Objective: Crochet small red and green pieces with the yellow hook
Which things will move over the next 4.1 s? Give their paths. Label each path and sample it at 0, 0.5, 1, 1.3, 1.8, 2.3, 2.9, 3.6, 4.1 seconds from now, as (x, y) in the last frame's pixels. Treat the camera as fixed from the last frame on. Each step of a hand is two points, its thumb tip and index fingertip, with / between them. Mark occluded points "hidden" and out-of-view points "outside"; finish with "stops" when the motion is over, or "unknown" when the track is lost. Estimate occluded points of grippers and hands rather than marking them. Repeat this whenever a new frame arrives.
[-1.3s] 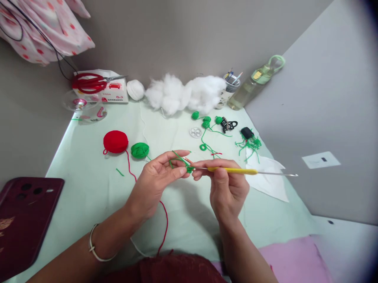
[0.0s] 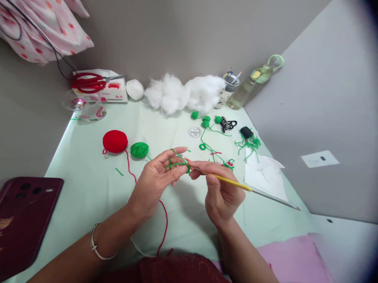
yellow-handled crochet hook: (235, 183) (232, 183) (225, 179) (216, 189) (231, 172) (215, 193) (224, 172) (219, 162) (206, 199)
left hand: (190, 164)/(188, 150) (189, 162)/(186, 148) (193, 168)/(192, 152) (193, 164)/(192, 152) (184, 159)/(186, 148) (193, 168)/(193, 152) (193, 167)/(193, 150) (185, 162)/(192, 152) (195, 170)/(186, 147)
right hand: (209, 174)/(198, 168) (206, 173)/(200, 165) (200, 169)/(191, 164) (195, 173)/(188, 166) (212, 167)/(204, 163) (196, 174)/(188, 169) (202, 166)/(195, 163) (205, 159)/(198, 158) (192, 172)/(186, 165)

